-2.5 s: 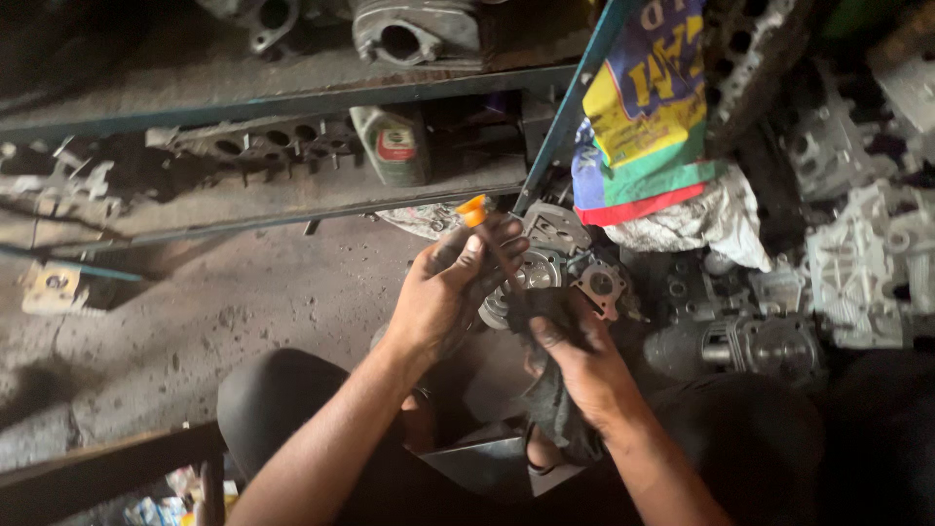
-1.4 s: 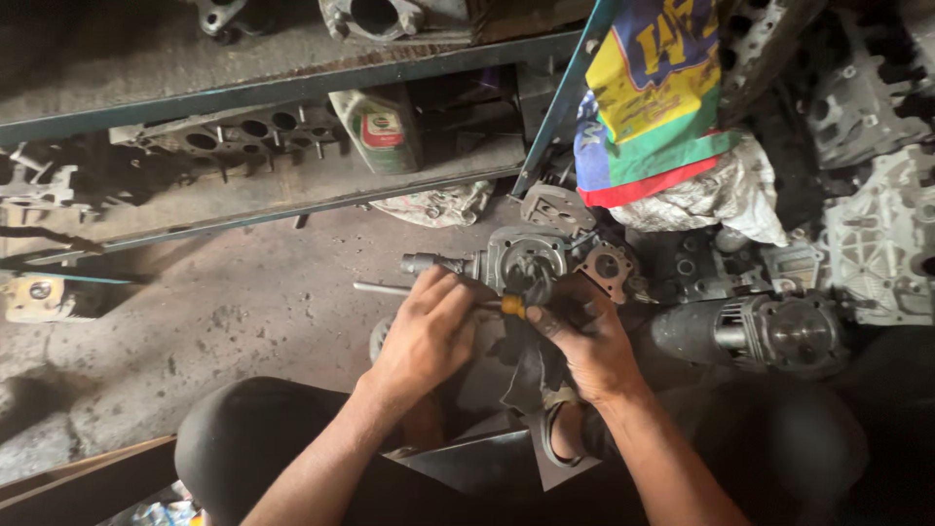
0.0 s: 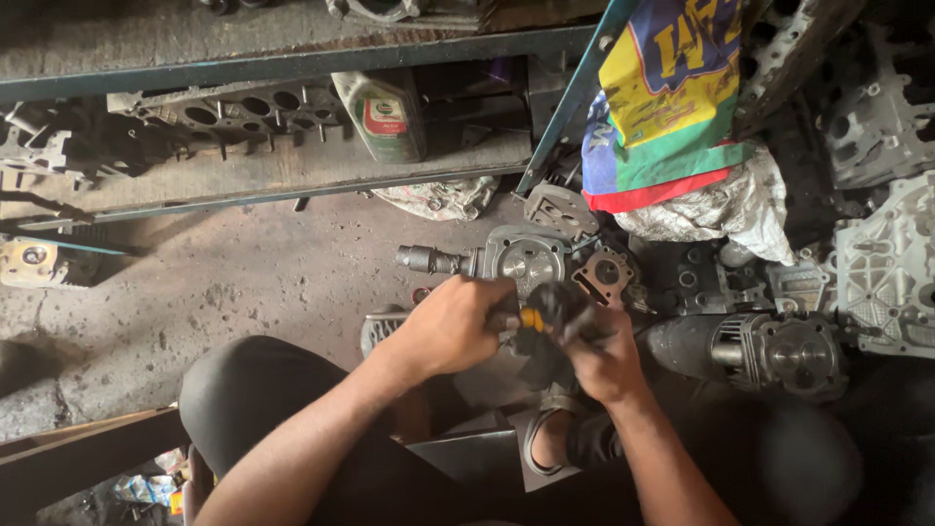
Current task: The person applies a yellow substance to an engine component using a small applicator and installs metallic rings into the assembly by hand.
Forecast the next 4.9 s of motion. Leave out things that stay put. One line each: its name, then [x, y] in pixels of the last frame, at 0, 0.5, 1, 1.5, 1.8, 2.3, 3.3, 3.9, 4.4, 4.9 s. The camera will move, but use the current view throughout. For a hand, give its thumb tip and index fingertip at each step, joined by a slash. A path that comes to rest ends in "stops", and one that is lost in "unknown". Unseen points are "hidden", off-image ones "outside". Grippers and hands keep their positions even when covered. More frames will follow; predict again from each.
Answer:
valve lapping stick with orange suction cup: [467, 323] [449, 345] [458, 267] [547, 304] [580, 292] [587, 284] [573, 269] [566, 262] [576, 249] [564, 253]
dark cloth rag: [549, 339] [544, 355] [484, 378] [502, 376] stops
left hand: [491, 327]/[506, 308] [490, 343]/[488, 327] [481, 266]/[470, 252] [517, 260]/[529, 274] [490, 335]/[502, 303] [490, 342]/[501, 310] [482, 337]/[501, 305] [490, 337]/[491, 307] [492, 329]/[482, 314] [498, 336]/[488, 318]
right hand: [557, 334]/[563, 343] [548, 324]/[549, 319] [478, 356]/[473, 337] [536, 304]/[538, 280] [558, 294]/[561, 281] [566, 284]/[574, 276] [564, 279]/[558, 267] [561, 264]/[562, 241] [575, 250]/[566, 243] [567, 248]/[560, 248]

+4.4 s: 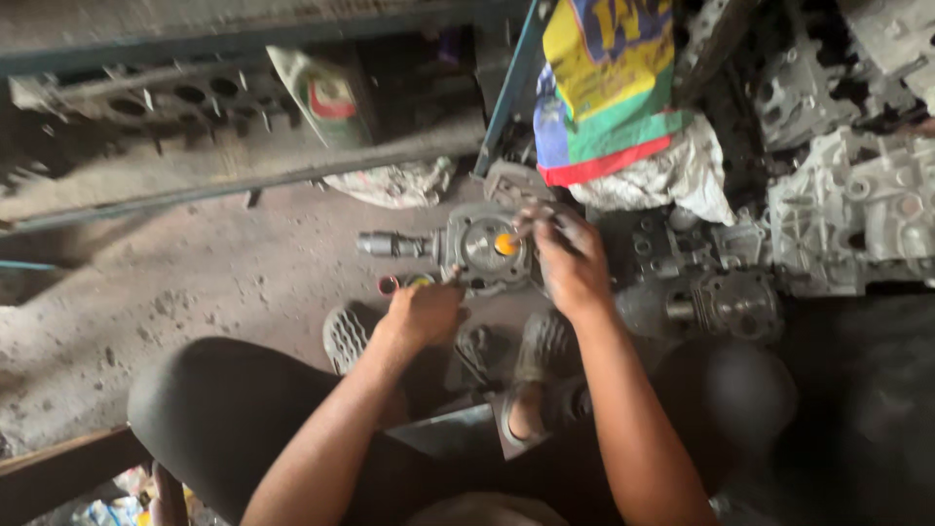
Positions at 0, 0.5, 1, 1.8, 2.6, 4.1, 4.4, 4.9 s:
valve lapping stick with orange suction cup: [536, 231] [525, 236] [527, 239] [530, 220] [544, 221] [498, 228] [551, 226] [546, 227]
left hand: [466, 320]/[455, 307] [472, 327]/[461, 310] [476, 327]/[460, 312] [513, 172]/[515, 132] [551, 242]/[543, 170] [487, 142]/[506, 107] [530, 285]/[508, 228] [466, 323]/[465, 270]
right hand: [535, 232]/[526, 226] [528, 231]/[521, 232] [505, 241]/[519, 215] [542, 167]/[519, 162] [598, 154]/[588, 146] [523, 213]/[510, 199] [605, 142]/[594, 125] [535, 224]/[537, 208]

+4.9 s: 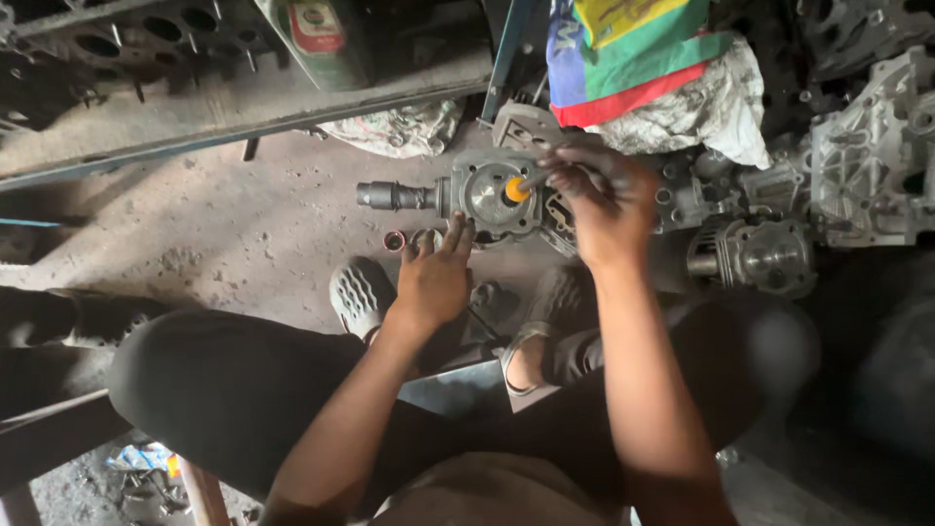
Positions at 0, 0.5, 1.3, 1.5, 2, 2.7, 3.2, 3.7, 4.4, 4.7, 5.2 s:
valve lapping stick with orange suction cup: [551, 172] [541, 176] [540, 177] [553, 185] [547, 181] [542, 188] [542, 197] [543, 195] [541, 198] [543, 185] [549, 186]
left hand: [466, 278]/[466, 223] [471, 286]/[465, 228] [472, 289]/[467, 231] [472, 290]/[466, 233] [475, 291]/[467, 231] [474, 293]/[469, 233] [477, 296]/[471, 237] [479, 291]/[468, 235] [430, 192]/[455, 188] [478, 268]/[463, 214] [474, 282]/[464, 230]
right hand: [539, 169]/[541, 150] [522, 173]/[535, 157] [526, 189]/[533, 154] [543, 188]/[548, 172] [533, 183]/[556, 174] [513, 188]/[542, 167] [580, 136]/[571, 181] [583, 138]/[583, 183] [543, 147]/[538, 185] [535, 174]/[524, 174] [539, 173]/[533, 155]

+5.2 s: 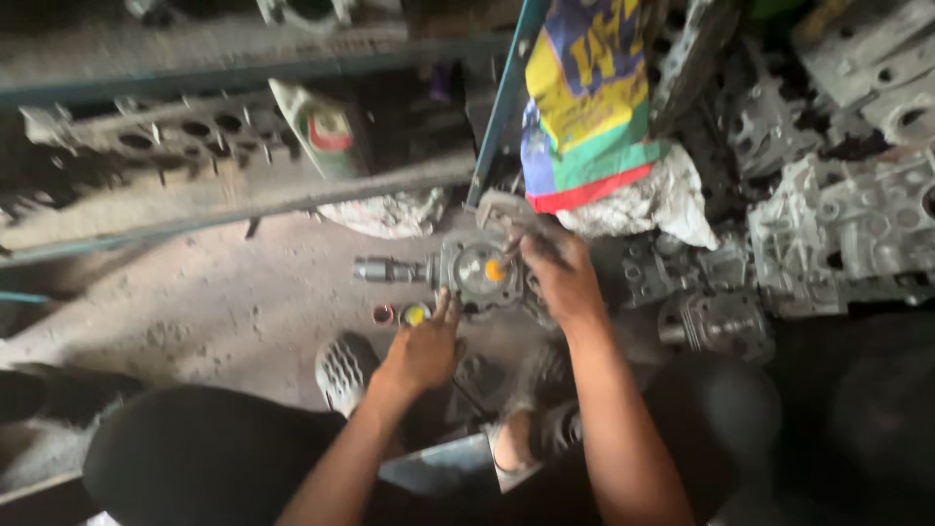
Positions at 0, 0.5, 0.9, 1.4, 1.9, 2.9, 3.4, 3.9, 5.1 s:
left hand: [461, 341]/[451, 292] [463, 345]/[452, 297] [460, 347]/[449, 299] [463, 348]/[455, 296] [436, 366]/[437, 358] [369, 337]/[373, 312] [370, 337]/[374, 311] [417, 341]/[407, 330] [485, 335]/[468, 317]
right hand: [519, 241]/[513, 225] [521, 237]/[512, 230] [500, 236]/[513, 228] [533, 204]/[531, 242] [517, 246]/[518, 208] [511, 258]/[520, 224] [515, 260]/[515, 222] [508, 251]/[519, 218] [520, 244]/[519, 218]

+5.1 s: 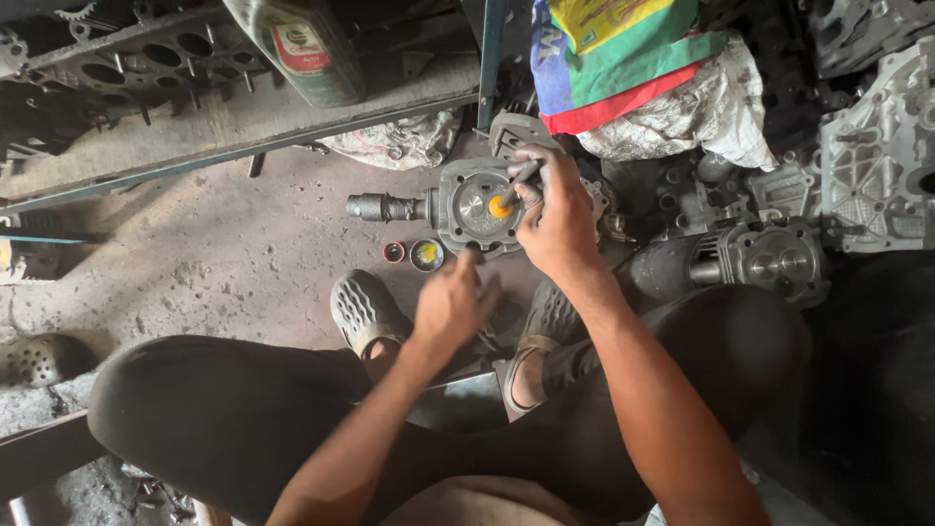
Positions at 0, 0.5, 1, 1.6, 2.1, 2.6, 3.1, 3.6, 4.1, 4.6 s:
valve lapping stick with orange suction cup: [523, 178] [522, 188] [519, 176] [526, 158] [496, 149] [502, 161] [517, 161] [515, 172] [529, 171] [543, 183]
left hand: [492, 282]/[474, 263] [482, 356]/[484, 321] [488, 319]/[476, 299] [515, 92]/[523, 53] [467, 56]/[498, 15] [475, 55]/[499, 9] [494, 99]/[514, 67] [367, 242]/[392, 225] [469, 200]/[452, 166] [578, 213]/[532, 137]
right hand: [522, 183]/[519, 152] [509, 190]/[517, 150] [516, 122]/[518, 164] [549, 80]/[490, 97] [520, 126]/[520, 106] [519, 143]/[515, 126] [533, 156]/[521, 136] [529, 85]/[509, 151] [579, 74]/[521, 113] [570, 94]/[572, 82]

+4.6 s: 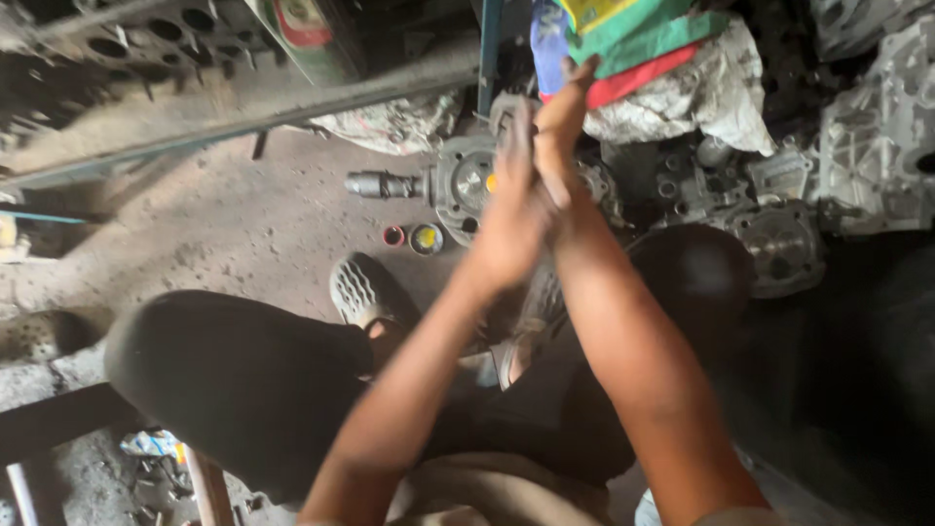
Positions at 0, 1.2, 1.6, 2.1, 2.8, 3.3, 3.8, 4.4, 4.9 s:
valve lapping stick with orange suction cup: [532, 155] [521, 165] [521, 173] [518, 167] [521, 166] [519, 163] [514, 169] [501, 153] [518, 162]
left hand: [565, 179]/[520, 103] [498, 326]/[480, 283] [516, 339]/[500, 307] [515, 341]/[494, 310] [517, 335]/[498, 300] [511, 339]/[493, 306] stops
right hand: [560, 65]/[562, 55] [507, 151]/[504, 123] [519, 162]/[511, 161] [505, 155]/[499, 151] [513, 164]/[508, 146] [533, 153]/[529, 149] [512, 152]/[502, 152] [518, 137]/[511, 136] [513, 153]/[530, 138]

